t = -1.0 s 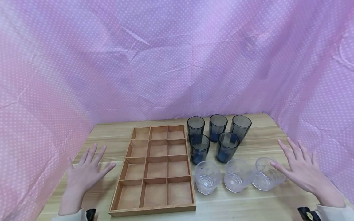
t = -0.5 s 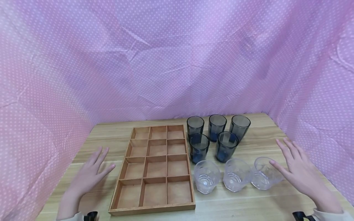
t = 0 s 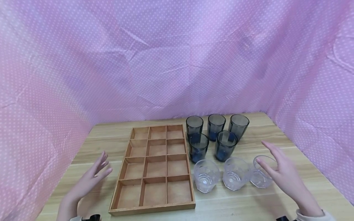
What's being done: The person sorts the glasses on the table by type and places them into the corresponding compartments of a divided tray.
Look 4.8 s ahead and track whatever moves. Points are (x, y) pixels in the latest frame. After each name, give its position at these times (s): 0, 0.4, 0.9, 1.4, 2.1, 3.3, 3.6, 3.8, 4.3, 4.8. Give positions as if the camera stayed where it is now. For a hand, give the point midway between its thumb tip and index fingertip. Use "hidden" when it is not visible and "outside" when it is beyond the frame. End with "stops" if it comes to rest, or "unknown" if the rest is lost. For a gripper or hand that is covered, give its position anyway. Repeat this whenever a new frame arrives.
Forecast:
clear faceted glass: (206, 176) (206, 176) (206, 176) (206, 176) (206, 176) (204, 171) (197, 167) (189, 165) (176, 163) (162, 158)
left hand: (104, 161) (106, 165) (112, 171) (113, 173) (116, 176) stops
right hand: (261, 151) (245, 158) (227, 165) (214, 170) (209, 175) (205, 171) (197, 166) (189, 164) (176, 161) (161, 156)

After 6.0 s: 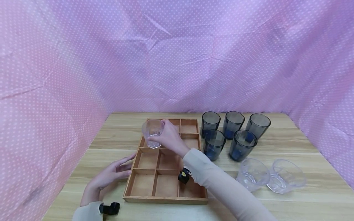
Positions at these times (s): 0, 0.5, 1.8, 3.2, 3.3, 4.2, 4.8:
right hand: (151, 131) (149, 131) (148, 134) (153, 136) (153, 137) (159, 148) (174, 151)

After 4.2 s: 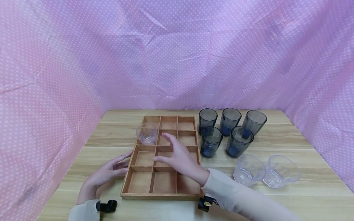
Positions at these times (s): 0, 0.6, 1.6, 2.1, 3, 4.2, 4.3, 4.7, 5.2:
right hand: (156, 146) (171, 148) (195, 154) (206, 155) (233, 154) (260, 162) (261, 164) (261, 169) (258, 172)

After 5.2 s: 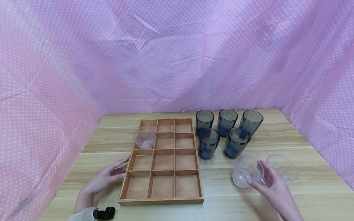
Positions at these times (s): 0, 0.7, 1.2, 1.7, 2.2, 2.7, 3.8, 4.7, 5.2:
clear faceted glass: (247, 171) (247, 171) (244, 170) (230, 165) (209, 162) (189, 160) (165, 136) stops
right hand: (256, 172) (253, 173) (249, 171) (236, 166) (213, 163) (192, 160) (167, 135) (165, 131) (165, 133)

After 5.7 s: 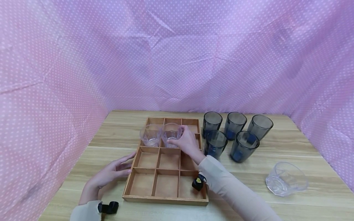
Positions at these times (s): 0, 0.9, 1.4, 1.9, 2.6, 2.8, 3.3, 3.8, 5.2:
right hand: (172, 134) (173, 136) (175, 133) (176, 136) (184, 142) (189, 145) (201, 151) (210, 156) (248, 168)

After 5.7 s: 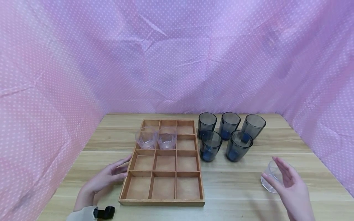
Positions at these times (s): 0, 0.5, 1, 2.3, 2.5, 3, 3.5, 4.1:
clear faceted glass: (278, 176) (278, 176) (280, 176) (278, 175) (274, 175) (257, 173) (239, 170) (220, 168)
right hand: (272, 168) (292, 169) (293, 173) (288, 175) (283, 175) (265, 173) (244, 170) (222, 166)

